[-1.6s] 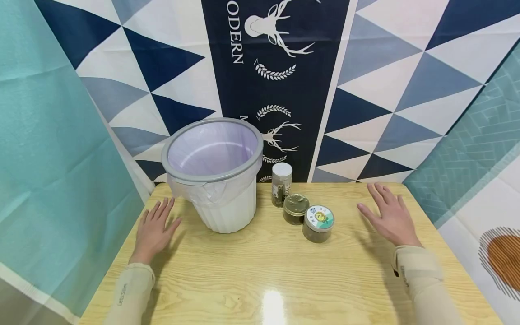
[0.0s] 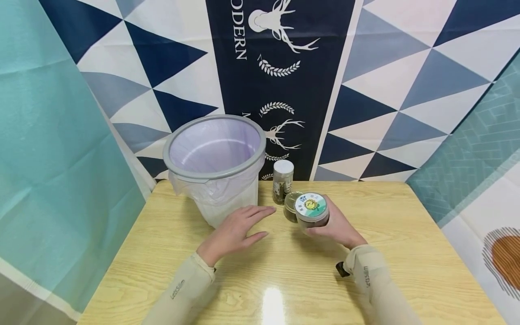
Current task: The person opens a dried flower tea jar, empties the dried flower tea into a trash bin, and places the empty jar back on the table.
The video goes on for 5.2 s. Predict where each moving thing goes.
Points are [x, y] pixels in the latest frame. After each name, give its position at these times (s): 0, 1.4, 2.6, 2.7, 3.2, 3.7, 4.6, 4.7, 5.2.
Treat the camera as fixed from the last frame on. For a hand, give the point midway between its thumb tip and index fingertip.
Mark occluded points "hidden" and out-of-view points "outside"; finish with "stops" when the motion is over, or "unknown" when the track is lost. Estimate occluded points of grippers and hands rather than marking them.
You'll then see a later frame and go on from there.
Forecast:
clear plastic tea jar: [313, 214] [289, 221] [292, 219] stops
round jar lid with colorful label: [310, 205] [281, 216] stops
dark dried flower tea: [314, 220] [293, 226] [297, 224] stops
left hand: [280, 221] [296, 211] [302, 214] [302, 214] [301, 215] [300, 216] [299, 215] [299, 218] [300, 219]
right hand: [316, 213] [287, 219] [294, 220] stops

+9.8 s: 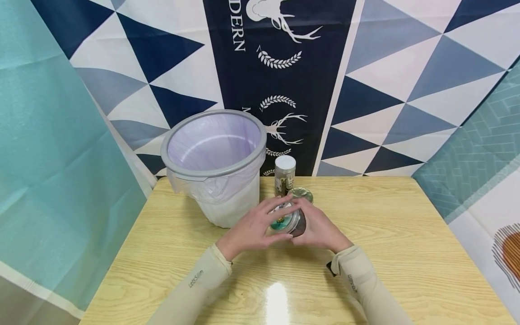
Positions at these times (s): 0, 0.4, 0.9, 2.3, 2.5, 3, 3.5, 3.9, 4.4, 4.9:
clear plastic tea jar: [295, 220] [294, 221] [294, 222] [295, 216] [295, 215] [297, 213] [298, 210] stops
round jar lid with colorful label: [284, 217] [281, 216] [280, 219] [270, 218] [269, 222] [265, 229] [258, 238] [257, 243] stops
dark dried flower tea: [300, 224] [299, 225] [300, 225] [296, 216] [297, 215] [299, 213] [300, 210] stops
left hand: [303, 221] [301, 214] [300, 218] [285, 218] [284, 220] [278, 229] [270, 237] [266, 238] [262, 243] [263, 243]
right hand: [296, 222] [296, 222] [297, 223] [300, 217] [299, 216] [300, 215] [302, 212] stops

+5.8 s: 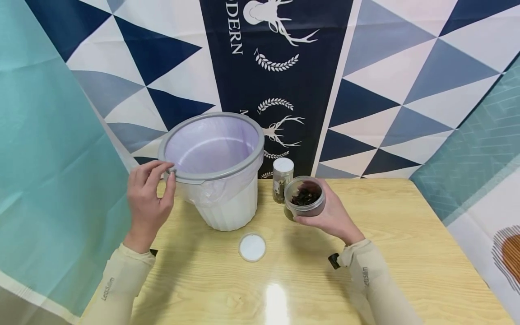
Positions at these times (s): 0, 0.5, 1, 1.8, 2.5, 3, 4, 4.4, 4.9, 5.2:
clear plastic tea jar: [306, 198] [292, 157] [277, 141] [249, 110] [249, 99] [248, 105] [250, 107] [251, 107] [248, 108] [245, 107]
white lined trash bin with gray rim: [215, 172] [215, 172] [214, 171] [217, 172] [224, 175] stops
dark dried flower tea: [306, 197] [295, 158] [279, 144] [255, 115] [256, 105] [255, 111] [255, 116] [252, 118] stops
left hand: [181, 168] [172, 144] [172, 137] [178, 139] [190, 133] stops
right hand: [308, 198] [296, 161] [280, 144] [256, 118] [258, 105] [259, 109] [260, 104] [260, 105] [259, 105] [256, 102]

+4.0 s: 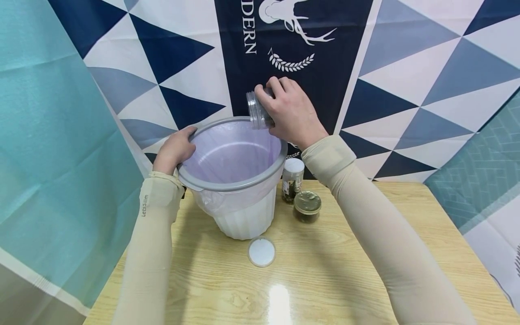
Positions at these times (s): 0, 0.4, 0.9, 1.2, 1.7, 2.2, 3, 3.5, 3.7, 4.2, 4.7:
clear plastic tea jar: [263, 108] [265, 108] [261, 108] [259, 108] [256, 108] [256, 107] [255, 106] stops
dark dried flower tea: [268, 117] [265, 119] [263, 119] [262, 119] [259, 118] [246, 143] [259, 117] stops
right hand: [273, 105] [274, 106] [272, 105] [270, 102] [266, 94] [267, 91] [267, 92] [264, 89] stops

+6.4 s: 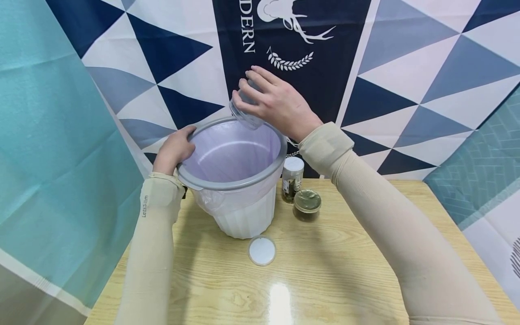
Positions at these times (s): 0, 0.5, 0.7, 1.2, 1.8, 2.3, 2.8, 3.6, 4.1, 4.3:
clear plastic tea jar: [249, 105] [251, 106] [251, 107] [253, 109] [262, 106] [277, 115] [291, 130] [315, 155] [315, 183] [313, 192]
left hand: [201, 134] [200, 135] [201, 135] [200, 135] [192, 117] [247, 139] [283, 164] [302, 187] [305, 210] [303, 216]
right hand: [256, 90] [257, 91] [258, 91] [260, 94] [271, 95] [286, 115] [296, 129] [320, 152] [321, 181] [320, 191]

